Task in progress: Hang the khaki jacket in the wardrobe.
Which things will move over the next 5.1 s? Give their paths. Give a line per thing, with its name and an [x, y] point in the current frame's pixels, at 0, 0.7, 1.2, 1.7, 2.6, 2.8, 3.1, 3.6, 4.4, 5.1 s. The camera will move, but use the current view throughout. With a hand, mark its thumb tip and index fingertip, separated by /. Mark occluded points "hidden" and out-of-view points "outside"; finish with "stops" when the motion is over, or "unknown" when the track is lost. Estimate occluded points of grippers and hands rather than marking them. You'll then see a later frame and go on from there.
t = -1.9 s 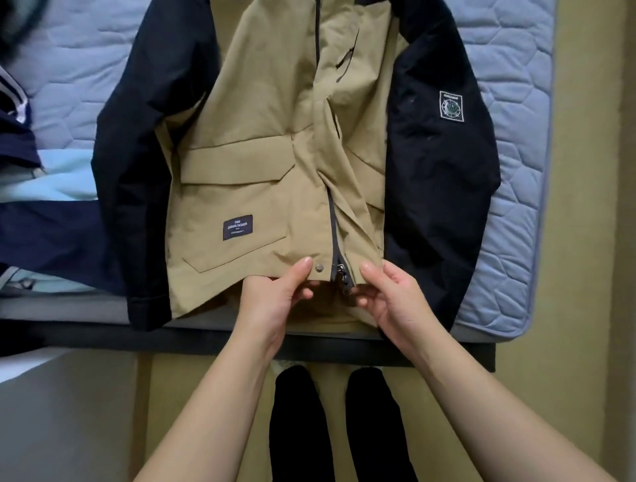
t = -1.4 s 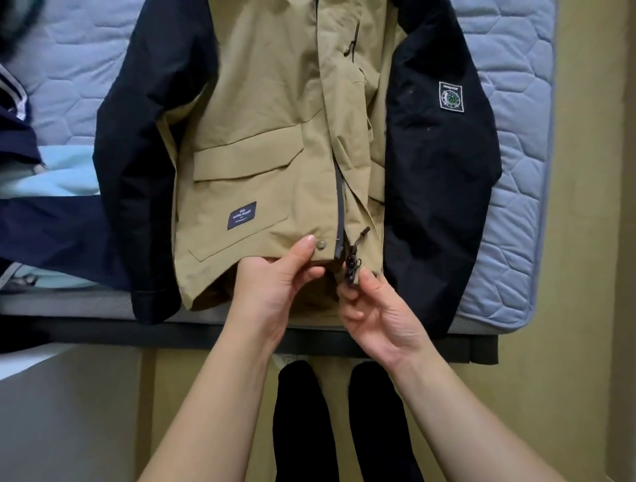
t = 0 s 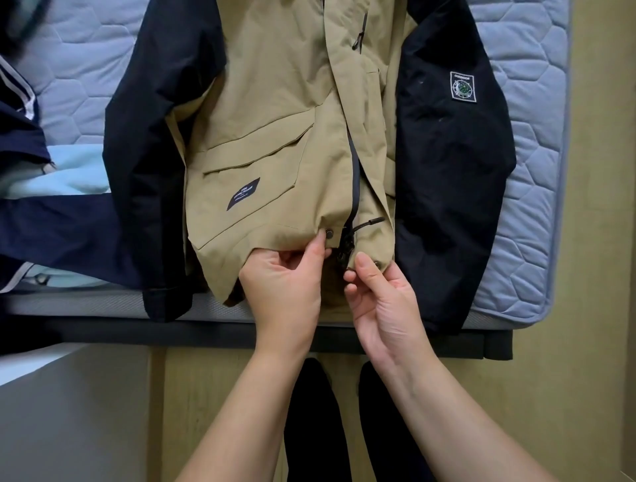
left hand: [320, 230]/[324, 230] [312, 227]/[311, 228] [320, 222]/[323, 225] [328, 236]/[329, 241] [354, 257]/[355, 277] [346, 262]/[346, 289] [350, 257]/[343, 288] [346, 279]/[344, 304] [361, 264]/[361, 275] [377, 256]/[365, 264]
right hand: [355, 257]/[356, 245] [352, 259]/[352, 249] [362, 258]/[365, 247] [367, 258]/[369, 248] [376, 264]/[375, 256] [382, 265]/[380, 277] [362, 258]/[367, 252] [355, 314]/[371, 323] [366, 280]/[367, 276] [381, 299]/[381, 305]

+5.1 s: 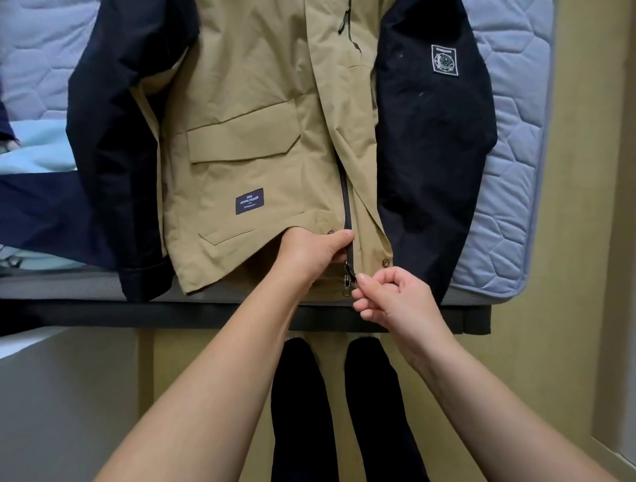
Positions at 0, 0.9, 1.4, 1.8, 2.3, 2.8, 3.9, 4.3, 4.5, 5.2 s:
khaki jacket with black sleeves: [283, 104] [285, 102] [284, 104] [282, 99] [277, 101] [276, 104] [272, 93] [264, 94] stops
left hand: [355, 231]/[343, 240] [354, 227]/[344, 235] [307, 222]/[321, 253] [325, 223]/[327, 243] [318, 213]/[322, 239] [313, 213]/[319, 239] [317, 238]/[316, 275] [306, 236]/[305, 268] [323, 233]/[316, 263] [346, 256]/[347, 265]
right hand: [357, 274]/[358, 280] [357, 258]/[347, 264] [353, 258]/[350, 252] [350, 244]/[343, 236] [343, 237]/[336, 225] [340, 234]/[331, 221] [347, 204]/[359, 215] [339, 232]/[346, 226] [355, 248]/[364, 238] [351, 238]/[366, 236]

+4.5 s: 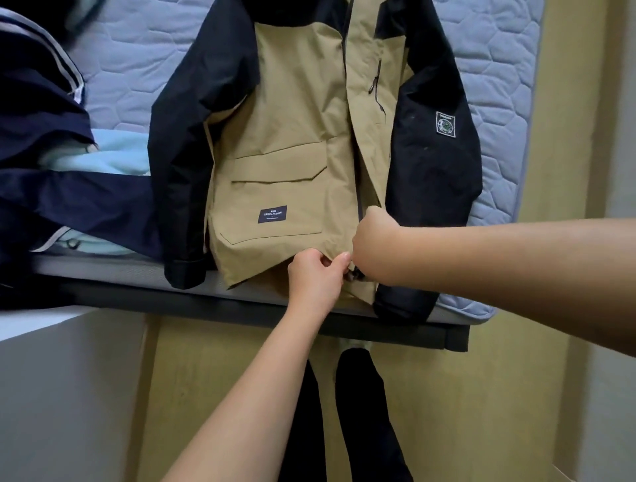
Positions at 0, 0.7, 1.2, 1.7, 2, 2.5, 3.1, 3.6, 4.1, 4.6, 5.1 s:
khaki jacket with black sleeves: [318, 141] [313, 140] [316, 136] [320, 129] [321, 131] [320, 122] [323, 124] [324, 133] [327, 138] [327, 135] [332, 139]
left hand: [346, 247]/[338, 269] [360, 267]/[361, 274] [328, 275]/[332, 285] [355, 219]/[336, 218] [317, 243]/[315, 249] [349, 185]/[339, 184] [357, 171]/[351, 175] [357, 185]/[348, 190] [357, 199]/[348, 205] [372, 132]/[365, 135] [358, 145]/[352, 149]
right hand: [369, 261]/[376, 254] [365, 254]/[377, 253] [398, 177]/[393, 189] [378, 176]/[384, 189] [399, 146]/[396, 162] [364, 133]/[368, 140] [357, 159]/[377, 148] [386, 162]/[386, 130] [395, 116]/[387, 120] [383, 101]/[390, 104] [381, 125]/[396, 117]

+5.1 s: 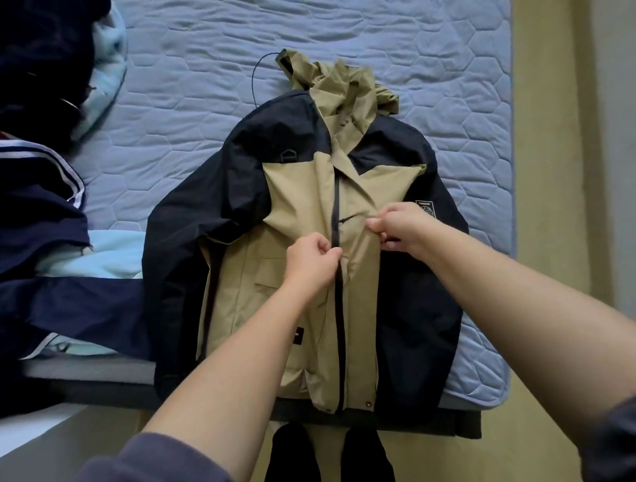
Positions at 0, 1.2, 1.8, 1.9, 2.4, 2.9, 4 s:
khaki jacket with black sleeves: [313, 244] [314, 250] [320, 257] [321, 259] [326, 267] [347, 275] [300, 343]
left hand: [340, 246]/[333, 254] [324, 265]/[316, 270] [324, 248]/[316, 255] [322, 254]/[314, 261] [316, 256]/[309, 250] [387, 127]/[388, 119] [203, 273]/[225, 264]
right hand: [361, 226]/[373, 222] [385, 171]/[369, 176] [404, 152]/[388, 155] [415, 155]/[398, 159] [426, 119]/[409, 123] [437, 152]/[428, 155] [457, 180]/[531, 215]

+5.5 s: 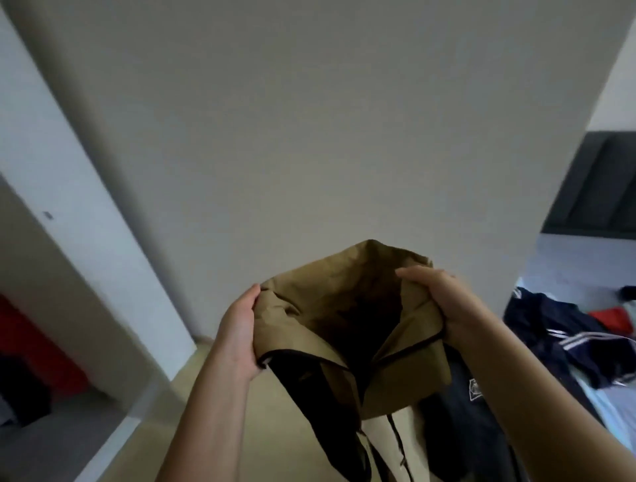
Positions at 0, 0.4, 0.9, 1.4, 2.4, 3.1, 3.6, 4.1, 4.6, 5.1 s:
khaki jacket with black sleeves: [373, 383] [79, 467] outside outside outside outside outside outside outside outside
left hand: [268, 281]/[285, 293] outside outside outside outside outside outside outside outside outside
right hand: [398, 271]/[398, 279] [129, 314]/[122, 341] outside outside outside outside outside outside outside outside

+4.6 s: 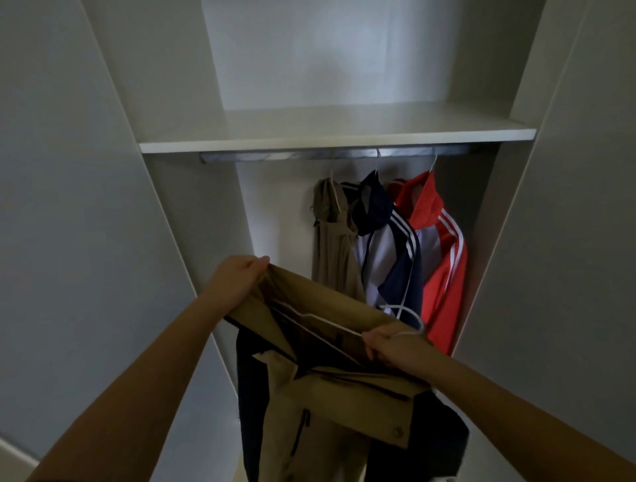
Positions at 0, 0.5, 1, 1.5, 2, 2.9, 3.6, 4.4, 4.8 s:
khaki jacket with black sleeves: [333, 403] [338, 377] [301, 304] [299, 256] [305, 244] [302, 256] [306, 258] stops
white wire hanger: [366, 343] [338, 284] [294, 237] [297, 202] [301, 198] stops
left hand: [265, 254]/[260, 281] [260, 273]/[262, 293] [274, 236]/[276, 231] [275, 206]/[275, 201] [279, 198]/[278, 195] [274, 195]/[278, 194] [276, 201]/[277, 195] [264, 239]/[257, 232] [301, 255]/[299, 264]
right hand: [359, 331]/[365, 356] [330, 267]/[328, 276] [292, 211]/[287, 225] [293, 180]/[291, 191] [294, 178]/[295, 189] [301, 258]/[304, 254] [304, 252]/[308, 254] [301, 256]/[297, 259] [299, 244]/[293, 249]

